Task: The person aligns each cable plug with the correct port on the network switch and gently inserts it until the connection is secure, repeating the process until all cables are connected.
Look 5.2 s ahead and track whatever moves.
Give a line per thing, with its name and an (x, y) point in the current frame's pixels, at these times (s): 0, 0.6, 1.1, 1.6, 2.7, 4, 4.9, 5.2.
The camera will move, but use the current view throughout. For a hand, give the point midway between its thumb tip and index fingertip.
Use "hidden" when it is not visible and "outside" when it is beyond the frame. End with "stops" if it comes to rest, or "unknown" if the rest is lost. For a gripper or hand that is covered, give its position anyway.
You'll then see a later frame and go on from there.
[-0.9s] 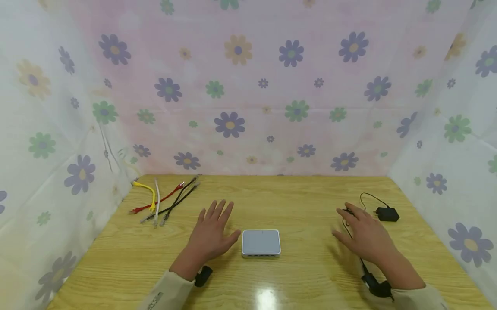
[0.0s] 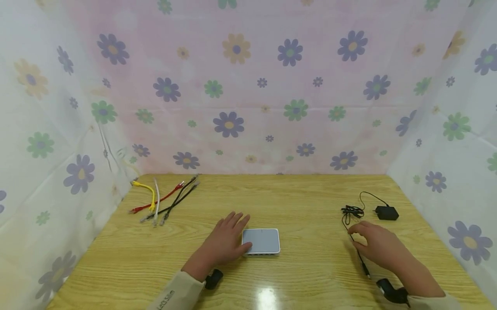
black power adapter with cord: (353, 211) (353, 211) (353, 211) (351, 211) (351, 211) (347, 211) (341, 221) (339, 223)
right hand: (344, 242) (351, 253) (354, 259) (353, 266) (325, 251) (300, 233) (286, 236) (283, 238)

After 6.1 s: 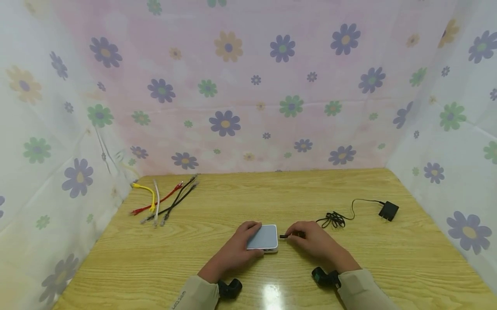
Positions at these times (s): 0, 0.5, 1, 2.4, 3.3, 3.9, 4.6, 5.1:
black power adapter with cord: (335, 220) (334, 220) (334, 221) (330, 221) (331, 221) (333, 223) (333, 234) (330, 240)
right hand: (281, 237) (280, 238) (279, 238) (277, 237) (276, 236) (276, 242) (271, 248) (255, 240)

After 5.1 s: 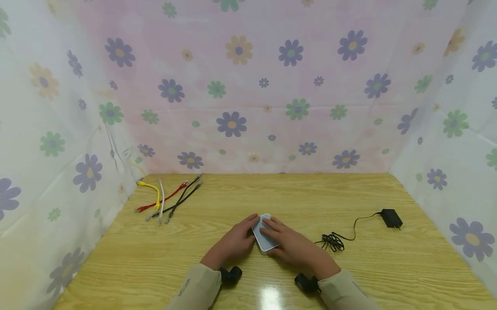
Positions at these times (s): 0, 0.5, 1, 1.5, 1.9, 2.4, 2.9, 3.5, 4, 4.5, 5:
white network switch: (264, 233) (271, 226) (283, 218) stops
black power adapter with cord: (333, 242) (334, 244) (343, 245) stops
left hand: (254, 225) (259, 217) (275, 224) (275, 230) (275, 229) (269, 222) (255, 213) (237, 204) (221, 197) (207, 191) (201, 188)
right hand: (259, 240) (261, 230) (273, 222) (275, 221) unknown

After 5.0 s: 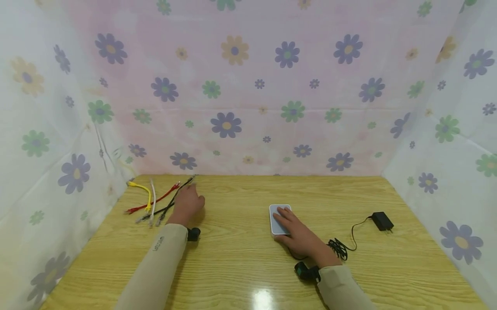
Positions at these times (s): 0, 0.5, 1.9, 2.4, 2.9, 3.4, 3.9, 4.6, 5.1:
short black ethernet cable: (170, 206) (170, 206) (187, 191) (186, 193) (183, 208) (181, 214) (186, 212) (199, 216) (204, 222)
left hand: (194, 190) (186, 190) (177, 190) (183, 193) (194, 194) (199, 196) (207, 194) (223, 204) (231, 213)

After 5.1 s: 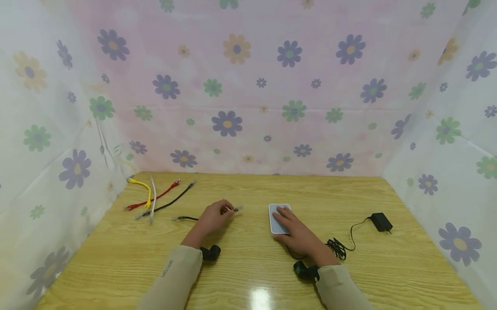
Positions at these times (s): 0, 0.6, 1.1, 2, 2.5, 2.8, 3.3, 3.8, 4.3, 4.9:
short black ethernet cable: (203, 219) (211, 222) (217, 224) (226, 227) (229, 228) stops
left hand: (230, 211) (239, 218) (244, 222) (251, 227) (253, 229) stops

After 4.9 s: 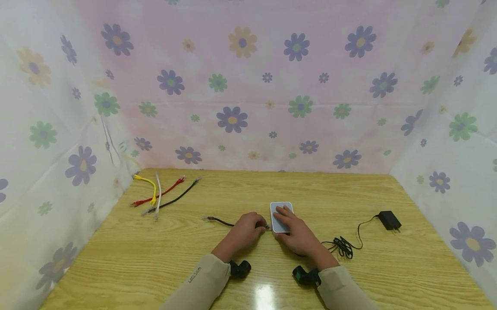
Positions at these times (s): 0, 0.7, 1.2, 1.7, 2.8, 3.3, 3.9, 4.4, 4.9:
left hand: (262, 228) (260, 226) (256, 220) (242, 210) (218, 191) (207, 187) (198, 183) (195, 185) (198, 191)

